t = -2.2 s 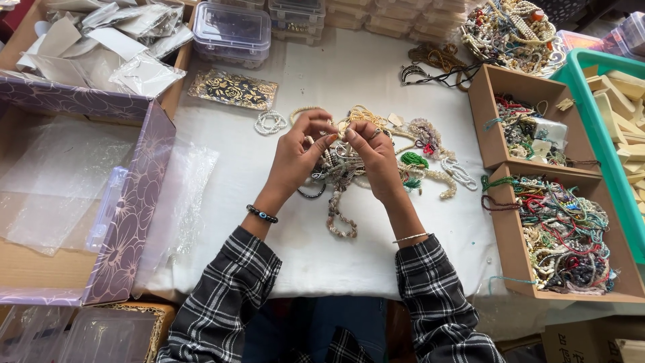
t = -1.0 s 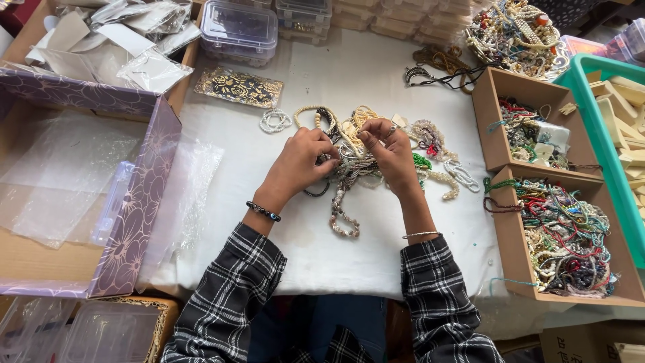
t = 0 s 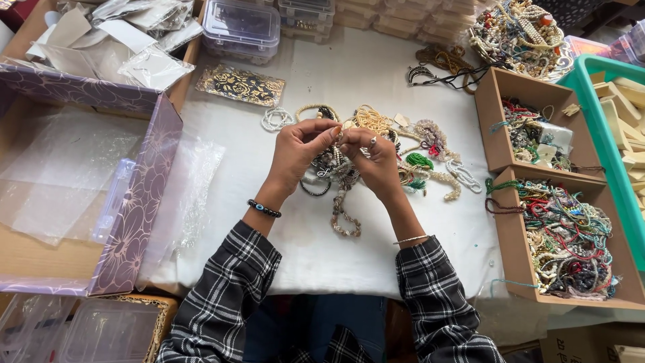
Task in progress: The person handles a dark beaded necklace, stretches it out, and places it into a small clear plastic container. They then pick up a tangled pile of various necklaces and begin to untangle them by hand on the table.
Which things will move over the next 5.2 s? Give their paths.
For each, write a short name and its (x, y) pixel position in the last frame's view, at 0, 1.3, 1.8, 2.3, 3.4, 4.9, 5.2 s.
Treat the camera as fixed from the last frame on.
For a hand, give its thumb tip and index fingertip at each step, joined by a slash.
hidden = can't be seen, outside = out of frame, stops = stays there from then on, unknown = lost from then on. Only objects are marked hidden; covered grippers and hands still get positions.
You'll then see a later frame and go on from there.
left hand: (334, 132)/(339, 127) (336, 133)/(343, 125) (340, 137)/(348, 126) (339, 140)/(349, 115) (336, 145)/(355, 112) (343, 132)/(345, 126) (344, 133)/(347, 129)
right hand: (341, 148)/(340, 144) (354, 138)/(354, 132) (351, 137)/(352, 131) (350, 140)/(351, 132) (350, 140)/(351, 135) (355, 135)/(355, 132) (354, 135)/(359, 130)

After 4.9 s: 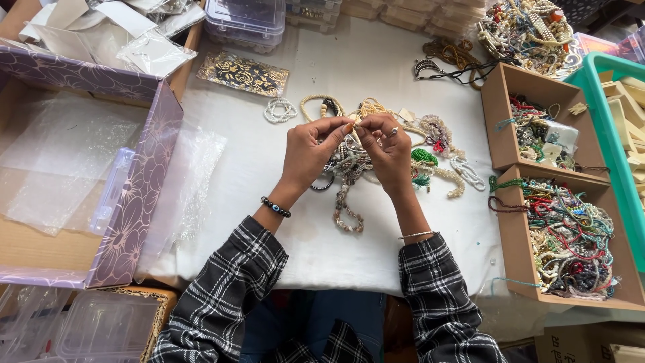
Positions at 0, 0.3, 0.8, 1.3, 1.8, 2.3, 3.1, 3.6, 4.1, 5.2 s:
left hand: (349, 127)/(351, 121) (350, 128)/(353, 123) (349, 128)/(352, 127) (349, 126)/(350, 133) (348, 125)/(342, 141) (352, 138)/(350, 129) (345, 138)/(346, 130) (344, 139)/(345, 131) (342, 134)/(342, 128) (342, 125)/(333, 106)
right hand: (360, 129)/(360, 127) (360, 129)/(365, 125) (360, 132)/(363, 129) (359, 134)/(360, 130) (356, 136)/(357, 132) (357, 134)/(361, 130) (356, 135)/(358, 130) (353, 135)/(356, 133) (354, 134)/(351, 138) (349, 143)/(350, 139)

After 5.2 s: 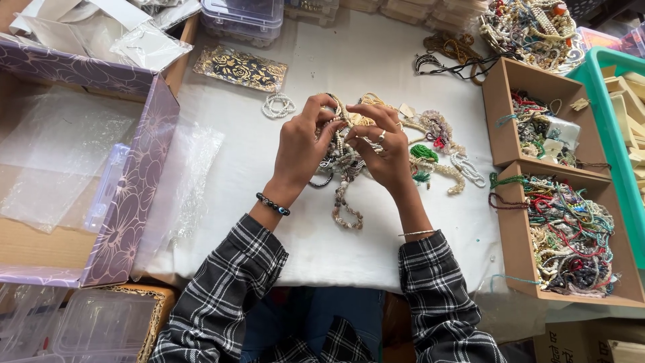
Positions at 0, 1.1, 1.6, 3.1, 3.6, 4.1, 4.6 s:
cream beaded necklace: (343, 119) (348, 126) (350, 125) (355, 125) (350, 120) stops
left hand: (341, 122)/(332, 102) (340, 132)/(353, 119) (341, 133)/(352, 120) (341, 124)/(344, 100) (342, 120)/(349, 108) (345, 123)/(351, 114) (346, 124)/(351, 115)
right hand: (349, 141)/(350, 136) (355, 129)/(358, 123) (355, 129)/(357, 123) (365, 122)/(366, 120) (355, 127)/(358, 120) stops

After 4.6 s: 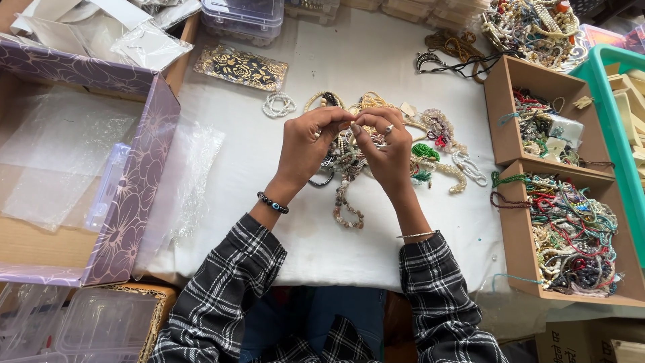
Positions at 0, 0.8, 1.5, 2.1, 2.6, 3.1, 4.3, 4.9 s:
right hand: (354, 128)/(356, 124) (363, 124)/(359, 132) (373, 117)/(356, 133) (364, 121)/(358, 124) stops

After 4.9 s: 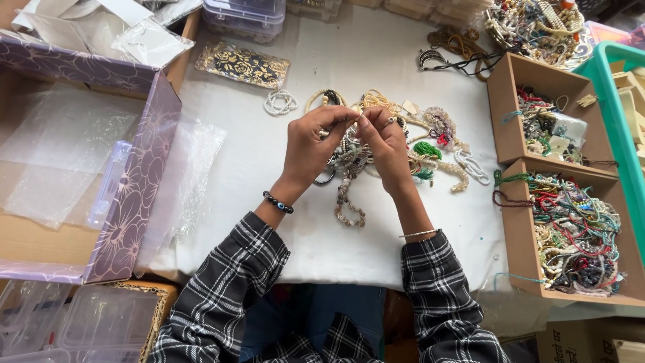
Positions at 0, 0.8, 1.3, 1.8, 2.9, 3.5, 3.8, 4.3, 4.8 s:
left hand: (351, 121)/(355, 114) (354, 125)/(359, 116) (351, 123)/(356, 115) (351, 123)/(356, 115) (346, 115)/(326, 111) stops

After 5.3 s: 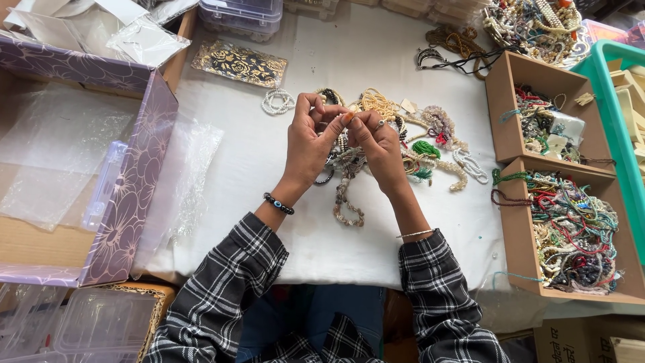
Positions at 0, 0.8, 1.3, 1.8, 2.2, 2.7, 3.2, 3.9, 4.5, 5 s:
cream beaded necklace: (348, 122) (348, 123) (346, 121) (350, 121) (360, 118) (370, 111) (346, 142) (334, 104) (357, 149) (353, 145)
left hand: (346, 113)/(325, 111) (340, 109)/(322, 108) (340, 109)/(321, 108) (341, 110)/(322, 108) (351, 121)/(338, 101) (295, 86)/(296, 83) (304, 94)/(320, 78) (245, 76)/(283, 49) (319, 99)/(364, 109) (289, 85)/(345, 81)
right hand: (358, 120)/(350, 125) (446, 173)/(434, 159) (432, 159)/(431, 137) (373, 124)/(386, 93) (378, 119)/(368, 123) (457, 125)/(450, 130) (397, 123)/(391, 125) (372, 117)/(372, 119) (365, 131)/(364, 124) (377, 131)/(369, 85)

